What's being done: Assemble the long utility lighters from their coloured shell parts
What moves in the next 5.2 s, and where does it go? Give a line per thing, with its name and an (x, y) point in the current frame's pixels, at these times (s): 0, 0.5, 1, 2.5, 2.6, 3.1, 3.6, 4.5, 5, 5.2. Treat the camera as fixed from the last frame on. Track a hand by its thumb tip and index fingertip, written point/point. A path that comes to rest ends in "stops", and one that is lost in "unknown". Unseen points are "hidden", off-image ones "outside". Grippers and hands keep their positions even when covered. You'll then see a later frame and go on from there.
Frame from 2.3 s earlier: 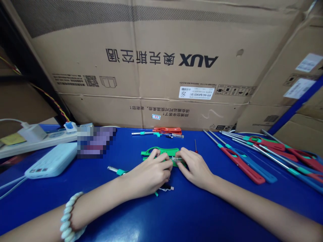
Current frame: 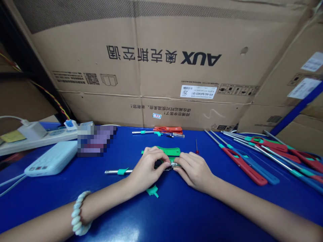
green lighter shell base half: (172, 161) (171, 161) (171, 161) (167, 163) (167, 162) (167, 166) (165, 166) stops
metal lighter tube with teal collar and wired igniter: (124, 172) (124, 172) (123, 172) (145, 171) (143, 172) (146, 175) (144, 162) (144, 166) stops
left hand: (170, 161)/(169, 167) (171, 162)/(169, 169) (169, 164)/(167, 172) (143, 176)/(143, 170) (139, 177)/(141, 172) (143, 175)/(141, 178) (142, 161)/(143, 166) (142, 163)/(145, 169) stops
right hand: (175, 167)/(175, 165) (175, 167)/(175, 164) (174, 169)/(174, 169) (175, 165)/(175, 164) (175, 165)/(174, 165) (180, 173)/(178, 173) (175, 164)/(171, 160) (175, 165)/(171, 164) stops

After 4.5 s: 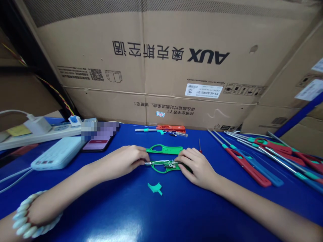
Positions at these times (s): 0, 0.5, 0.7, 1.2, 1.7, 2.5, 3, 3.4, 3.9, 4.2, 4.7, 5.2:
metal lighter tube with teal collar and wired igniter: (148, 163) (148, 163) (148, 163) (147, 163) (147, 167) (150, 165) (151, 165) (151, 167) (119, 170) stops
left hand: (146, 161)/(149, 167) (146, 160)/(150, 166) (146, 160)/(149, 165) (146, 159)/(148, 166) (145, 162)/(144, 170) (145, 164)/(147, 169) (145, 164)/(145, 169) (147, 166)/(146, 171) (159, 166)/(160, 167) (158, 164)/(159, 167) (158, 161)/(159, 167) (158, 161)/(159, 166)

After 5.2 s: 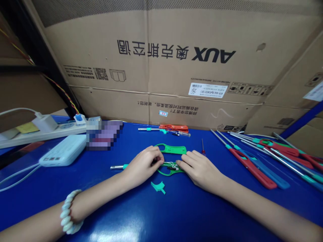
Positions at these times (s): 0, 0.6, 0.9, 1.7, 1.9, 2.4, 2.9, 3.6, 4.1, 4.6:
metal lighter tube with teal collar and wired igniter: (124, 167) (125, 166) (125, 166) (125, 166) (125, 166) (125, 166) (126, 166) (126, 166) (127, 166) (114, 166)
left hand: (162, 160)/(162, 165) (165, 161)/(164, 166) (163, 160)/(163, 166) (162, 163)/(162, 166) (162, 162)/(162, 166) (162, 162)/(163, 166) (163, 163)/(162, 167) (165, 163)/(166, 165) (162, 167)/(166, 167) (160, 158)/(166, 160)
right hand: (183, 165)/(179, 165) (181, 165)/(174, 168) (181, 166)/(173, 166) stops

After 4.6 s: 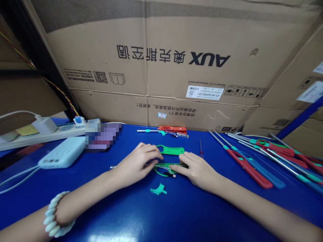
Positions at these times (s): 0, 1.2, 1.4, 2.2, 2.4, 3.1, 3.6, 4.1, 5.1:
metal lighter tube with teal collar and wired igniter: (113, 167) (154, 167) (154, 167) (155, 166) (155, 166) (155, 166) (165, 166) stops
small teal plastic trigger: (158, 190) (158, 190) (158, 190) (158, 190) (158, 190) (158, 190) (160, 189) (164, 172) (162, 162)
left hand: (158, 159)/(164, 161) (150, 165)/(150, 171) (150, 165)/(151, 170) (150, 166)/(151, 171) (150, 165)/(151, 170) (153, 164)/(155, 169) (158, 205)/(167, 191) (165, 174)/(169, 176) (163, 164)/(168, 163)
right hand: (178, 168)/(171, 166) (175, 177)/(177, 176) (177, 171)/(178, 174) (180, 170)/(179, 172) (178, 170)/(177, 172) stops

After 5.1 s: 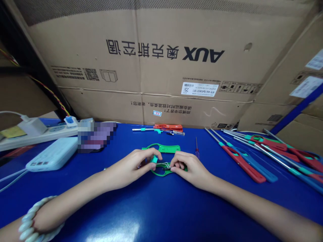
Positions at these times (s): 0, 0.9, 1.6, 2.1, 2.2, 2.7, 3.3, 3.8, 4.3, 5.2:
metal lighter tube with teal collar and wired igniter: (158, 165) (119, 167) (119, 167) (119, 167) (119, 167) (119, 167) (119, 167) (119, 167) (123, 166) (125, 167)
small teal plastic trigger: (154, 161) (160, 170) (163, 168) (163, 166) (163, 167) (163, 166) (163, 168) (163, 167) (164, 168) hidden
left hand: (157, 163)/(162, 162) (159, 167)/(168, 167) (162, 165)/(166, 165) (162, 164)/(163, 164) (161, 163)/(163, 165) (159, 162)/(164, 165) (159, 162)/(162, 168) (160, 163)/(161, 169) (164, 169)/(160, 173) (159, 174)/(161, 176)
right hand: (172, 168)/(172, 170) (172, 166)/(172, 169) (171, 166)/(172, 169) (172, 166)/(172, 169) (171, 166)/(172, 169) (171, 167)/(172, 169) (172, 168)/(174, 172) (172, 168)/(173, 170) (173, 172)/(173, 175) (180, 164)/(176, 169)

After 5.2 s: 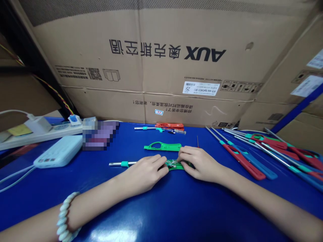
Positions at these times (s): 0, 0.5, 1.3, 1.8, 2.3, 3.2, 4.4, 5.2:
green lighter shell cover half: (165, 147) (165, 147) (166, 146) (166, 146) (168, 153) (170, 166) (171, 165) (168, 159)
metal lighter tube with teal collar and wired igniter: (129, 163) (126, 167) (140, 166) (140, 166) (140, 166) hidden (108, 168) (117, 159)
left hand: (162, 171)/(163, 172) (167, 172)/(164, 174) (149, 147)/(154, 141) (149, 147)/(153, 148) (152, 156)/(155, 155) (150, 165)/(157, 163) (153, 165)/(152, 171) (153, 160)/(157, 160)
right hand: (182, 161)/(178, 166) (182, 163)/(182, 168) (183, 149)/(178, 146) (186, 147)/(182, 150) (183, 152)/(173, 148) (182, 169)/(179, 165) (179, 169)/(176, 163) (177, 161)/(179, 163)

